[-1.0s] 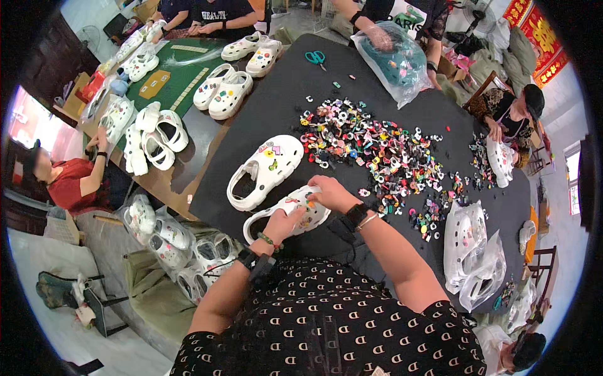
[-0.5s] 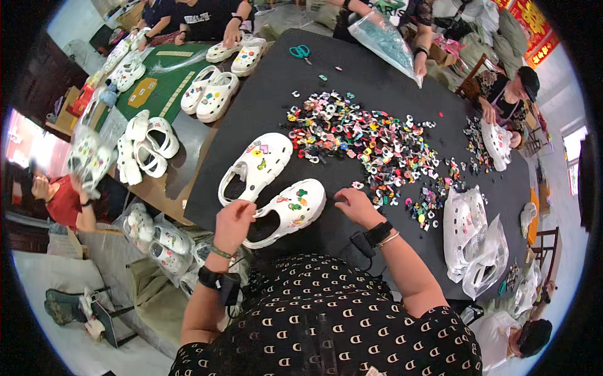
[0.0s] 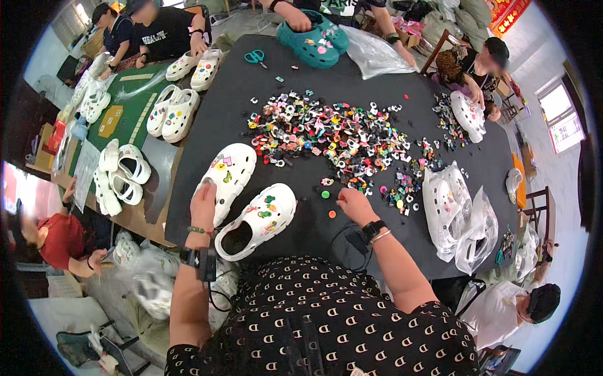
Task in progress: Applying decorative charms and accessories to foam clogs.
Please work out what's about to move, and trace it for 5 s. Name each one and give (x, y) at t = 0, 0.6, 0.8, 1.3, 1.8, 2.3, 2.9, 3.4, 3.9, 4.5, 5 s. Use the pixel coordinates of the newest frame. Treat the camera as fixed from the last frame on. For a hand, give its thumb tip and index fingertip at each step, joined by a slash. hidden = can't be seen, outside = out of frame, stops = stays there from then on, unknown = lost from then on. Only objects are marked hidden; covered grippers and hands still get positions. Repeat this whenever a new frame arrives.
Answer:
white clog with yellow and pink charms: (226, 180) (236, 178) (241, 184) (237, 185) (239, 184) (235, 190) (241, 186) stops
left hand: (213, 185)/(212, 185) (231, 176)/(224, 185) (239, 180)/(229, 191) (239, 181)/(228, 190) (241, 185)/(234, 189) (250, 204)/(243, 205) (243, 192)/(235, 194) (239, 186)/(230, 193) (221, 177)/(229, 183) stops
right hand: (340, 203)/(344, 200) (323, 192)/(323, 185) (316, 179)/(318, 174) (269, 178)/(268, 173) (268, 179)/(268, 174) (265, 176)/(264, 172) (315, 180)/(316, 179) (316, 191)/(317, 183) (314, 204)/(314, 200) (321, 179)/(318, 184) (336, 191)/(338, 189)

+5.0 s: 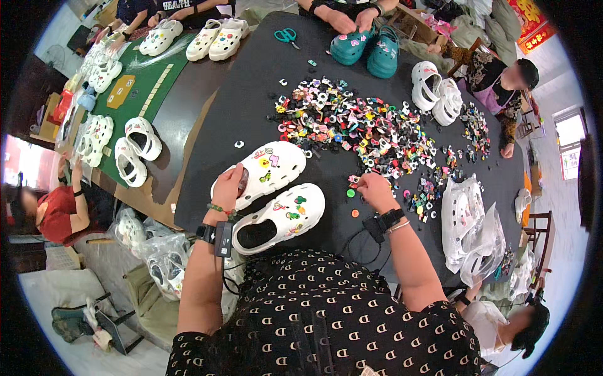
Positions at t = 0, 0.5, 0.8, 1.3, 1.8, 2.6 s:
white clog with yellow and pink charms: (263, 173) (259, 173) (254, 177) (256, 174) (259, 172) (217, 164)
white clog with green cactus charms: (281, 218) (281, 218) (281, 218) (281, 218) (281, 218) (240, 199)
left hand: (238, 165)/(247, 173) (259, 173)/(253, 180) (258, 173)/(250, 181) (258, 170)/(250, 178) (259, 189)/(242, 176) (215, 201)/(209, 196)
right hand: (359, 189)/(360, 186) (289, 180)/(281, 159) (277, 171)/(272, 156) (273, 156)/(274, 153) (312, 145)/(316, 144) (325, 186)/(330, 169)

